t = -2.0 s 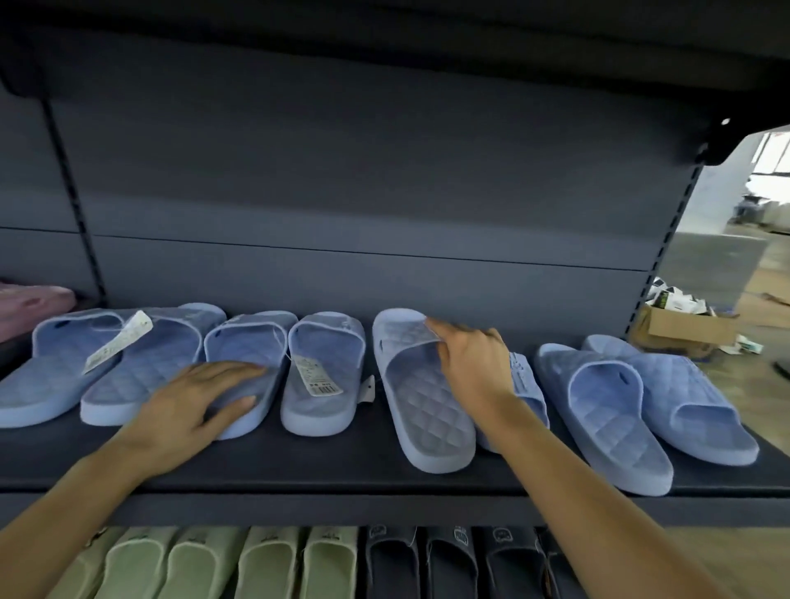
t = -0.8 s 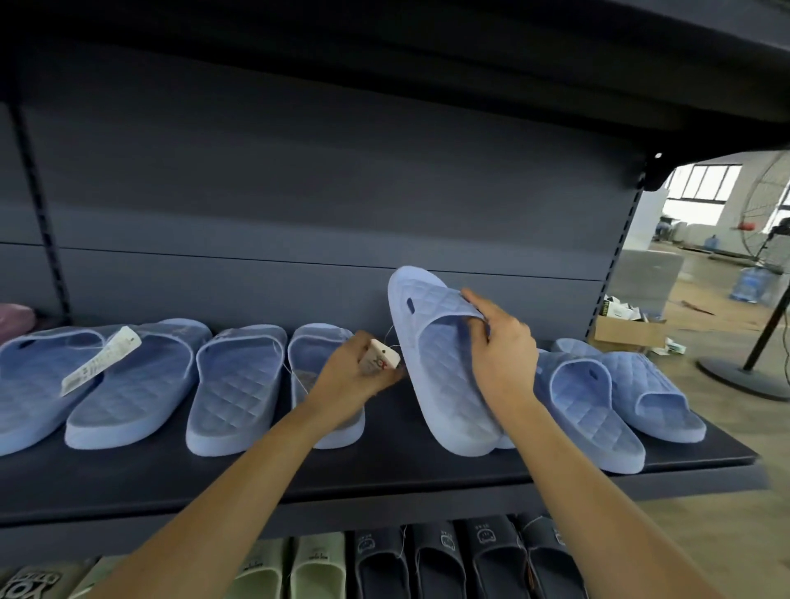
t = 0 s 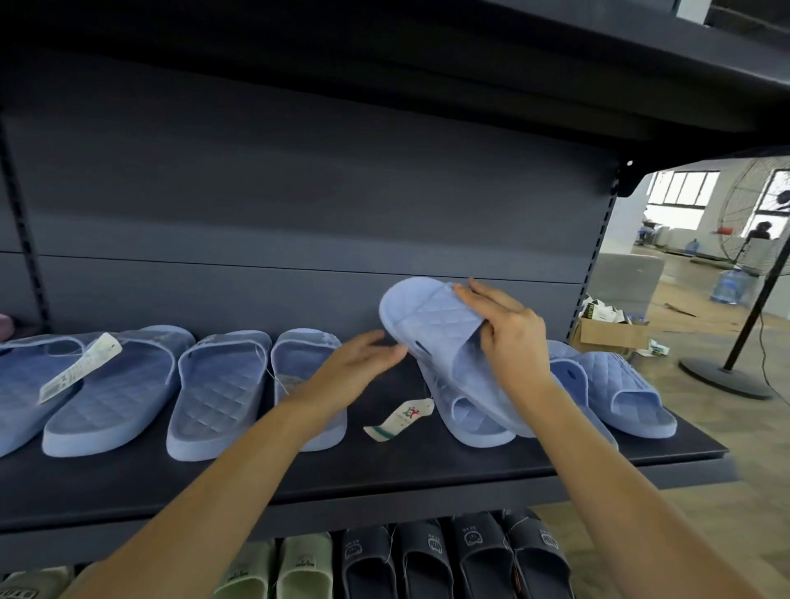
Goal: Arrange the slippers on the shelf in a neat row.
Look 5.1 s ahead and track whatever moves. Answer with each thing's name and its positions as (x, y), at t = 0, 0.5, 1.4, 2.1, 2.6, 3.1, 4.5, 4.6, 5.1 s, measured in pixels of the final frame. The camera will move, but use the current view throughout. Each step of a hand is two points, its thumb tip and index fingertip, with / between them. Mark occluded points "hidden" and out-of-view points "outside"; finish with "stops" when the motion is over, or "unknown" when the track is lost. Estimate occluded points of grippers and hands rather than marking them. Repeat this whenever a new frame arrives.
light blue quilted slipper: (454, 346) (373, 304) (350, 290) (421, 337) (532, 343) (539, 371) (467, 398) (468, 400) (462, 396)
light blue quilted slipper: (467, 410) (467, 410) (446, 383) (428, 404) (428, 404) (428, 400) (402, 394) stops
left hand: (403, 345)/(401, 336) (346, 301)/(354, 293) (307, 302)/(326, 288) (385, 314)/(403, 315) (431, 333)/(433, 322) (396, 361)/(400, 363) (421, 381)/(436, 355) (418, 392)/(437, 371) (435, 426)/(435, 385)
right hand: (492, 315)/(457, 291) (488, 319)/(486, 288) (451, 414)/(454, 347) (496, 363)/(475, 363) (549, 364)/(546, 350) (549, 384)/(554, 372) (487, 404)/(488, 400) (487, 403)/(487, 397) (449, 420)/(475, 364)

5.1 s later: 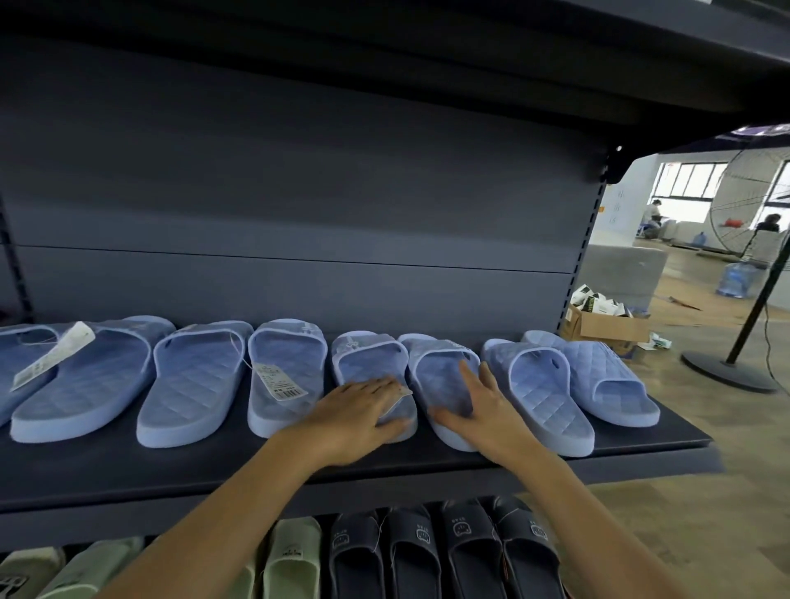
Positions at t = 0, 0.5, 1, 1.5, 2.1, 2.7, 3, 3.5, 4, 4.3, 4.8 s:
light blue quilted slipper: (442, 385) (430, 362) (427, 362) (427, 359) (430, 355) (451, 358) stops
light blue quilted slipper: (372, 380) (366, 361) (362, 358) (364, 353) (365, 349) (373, 368) stops
light blue quilted slipper: (600, 379) (600, 379) (600, 379) (600, 379) (600, 379) (592, 375) (594, 373) (634, 333) (567, 328) (552, 303) (589, 312)
left hand: (409, 414)/(412, 374) (400, 409)/(397, 378) (406, 394)/(393, 356) (408, 389)/(394, 348) (424, 378)/(410, 358) (555, 380)/(535, 339) (546, 393)/(534, 336) (569, 360)/(533, 316) (574, 319)/(581, 321) (552, 295)/(560, 284) (563, 312)/(575, 310)
right hand: (426, 409)/(455, 353) (414, 377)/(446, 335) (414, 379)/(443, 346) (411, 374)/(441, 350) (441, 351)/(444, 339) (571, 362)/(607, 343) (573, 369)/(603, 339) (633, 353)/(648, 290) (568, 361)/(563, 281) (591, 309)/(613, 268) (596, 305)/(584, 297)

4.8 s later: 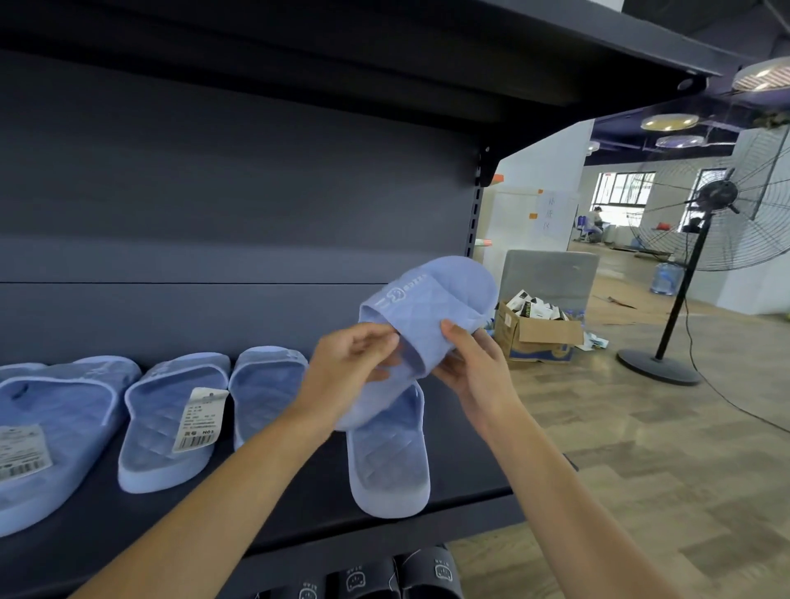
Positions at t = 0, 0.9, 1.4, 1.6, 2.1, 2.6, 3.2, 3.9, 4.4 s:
light blue quilted slipper: (388, 442) (394, 436) (467, 395) (476, 415) (456, 413) (430, 390) stops
light blue quilted slipper: (413, 336) (304, 396) (373, 403) (390, 421) (385, 421) (369, 398) stops
left hand: (393, 336)/(405, 334) (295, 336)/(291, 341) (363, 349)/(351, 342) (367, 360)/(357, 349) (446, 470)/(429, 406) (422, 423)/(408, 391) (403, 416)/(398, 384) (419, 433)/(410, 398) (420, 445)/(411, 392)
right hand: (439, 325)/(433, 314) (414, 380)/(406, 356) (497, 349)/(482, 315) (486, 360)/(469, 339) (422, 422)/(456, 360) (411, 396)/(439, 345) (405, 391)/(436, 340) (406, 401)/(432, 353) (410, 397)/(431, 358)

